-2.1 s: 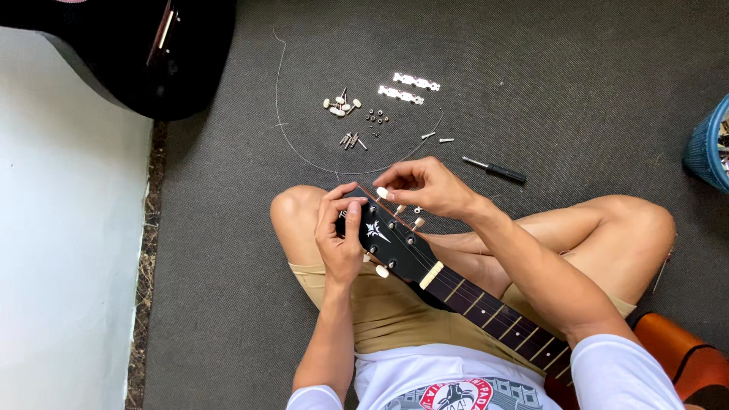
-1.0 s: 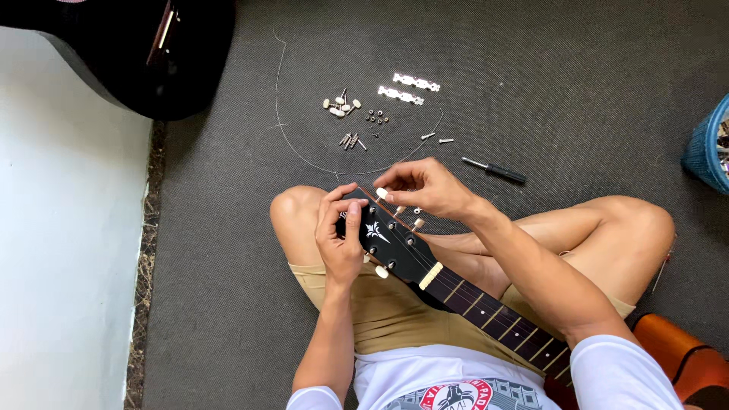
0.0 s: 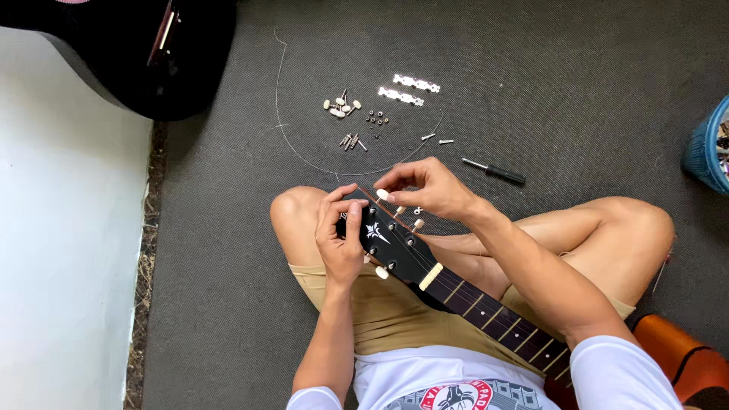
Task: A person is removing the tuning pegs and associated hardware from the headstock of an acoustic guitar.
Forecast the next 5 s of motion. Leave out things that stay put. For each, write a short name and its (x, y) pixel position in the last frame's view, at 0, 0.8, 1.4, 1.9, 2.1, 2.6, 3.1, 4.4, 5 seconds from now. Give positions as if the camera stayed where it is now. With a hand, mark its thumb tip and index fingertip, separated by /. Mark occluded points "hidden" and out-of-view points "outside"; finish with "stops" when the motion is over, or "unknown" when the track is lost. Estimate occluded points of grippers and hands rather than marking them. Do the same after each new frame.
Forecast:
left hand: (355, 204)/(366, 205) (356, 203)/(366, 204) (356, 203)/(366, 202) (356, 203)/(365, 203) (358, 203)/(365, 203) (363, 204)/(367, 200) (361, 201)/(367, 200) (361, 202)/(366, 200) (369, 210)/(371, 207)

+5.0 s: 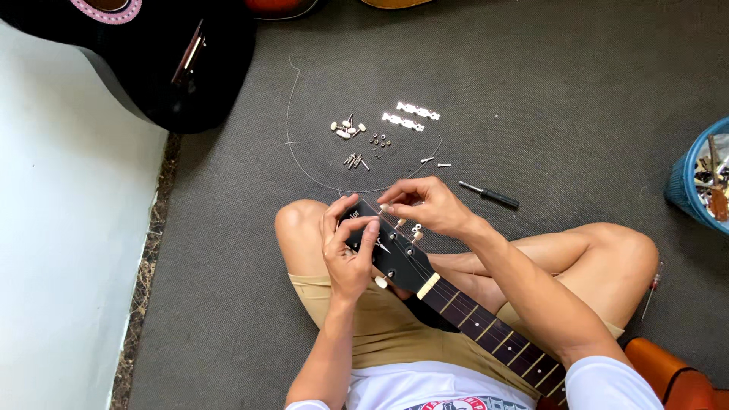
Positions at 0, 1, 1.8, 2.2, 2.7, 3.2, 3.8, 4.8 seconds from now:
left hand: (373, 222)/(375, 219) (358, 227)/(358, 242) (354, 223)/(356, 241) (355, 223)/(356, 241) (355, 223)/(357, 241) (353, 223)/(357, 240) stops

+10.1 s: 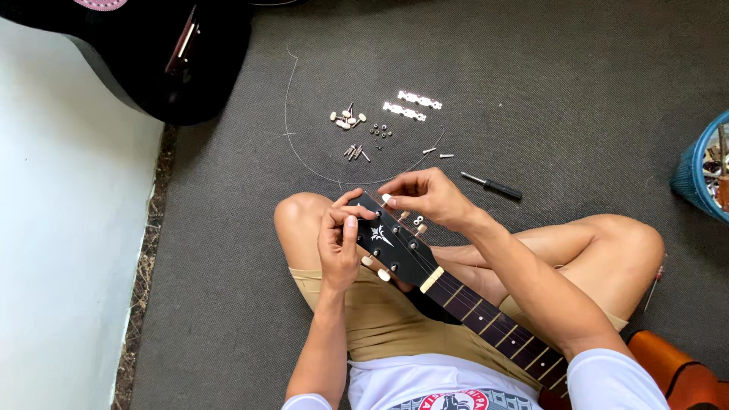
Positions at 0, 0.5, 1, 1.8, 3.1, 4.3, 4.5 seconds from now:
left hand: (352, 216)/(354, 232) (353, 217)/(355, 232) (353, 217)/(355, 232) (352, 216)/(355, 231) (352, 215)/(356, 231) (363, 218)/(338, 192) (374, 217)/(371, 214)
right hand: (389, 204)/(379, 193) (388, 205)/(380, 193) (389, 204)/(379, 197) (391, 206)/(380, 196) (388, 208)/(379, 191) (382, 221)/(386, 221) (383, 221)/(387, 222)

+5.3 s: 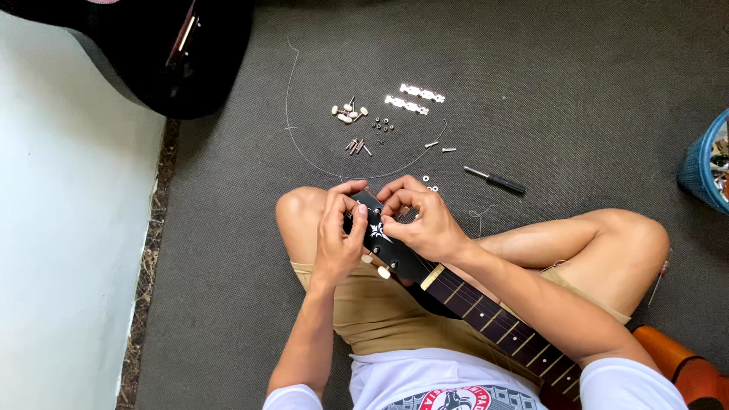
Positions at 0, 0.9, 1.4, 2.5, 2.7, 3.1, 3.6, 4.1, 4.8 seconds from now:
left hand: (360, 205)/(358, 220) (365, 206)/(354, 224) (362, 202)/(350, 189) (366, 216)/(350, 226) (365, 216)/(349, 227) (361, 208)/(355, 211) (367, 209)/(358, 214) (367, 203)/(369, 201) (373, 199)/(377, 197)
right hand: (384, 220)/(385, 220) (384, 220)/(386, 220) (385, 223)/(386, 222) (383, 225)/(383, 223) (383, 223)/(385, 222) (384, 225)/(385, 224) (384, 229)/(384, 228) (386, 232)/(391, 231) (389, 224)/(396, 231)

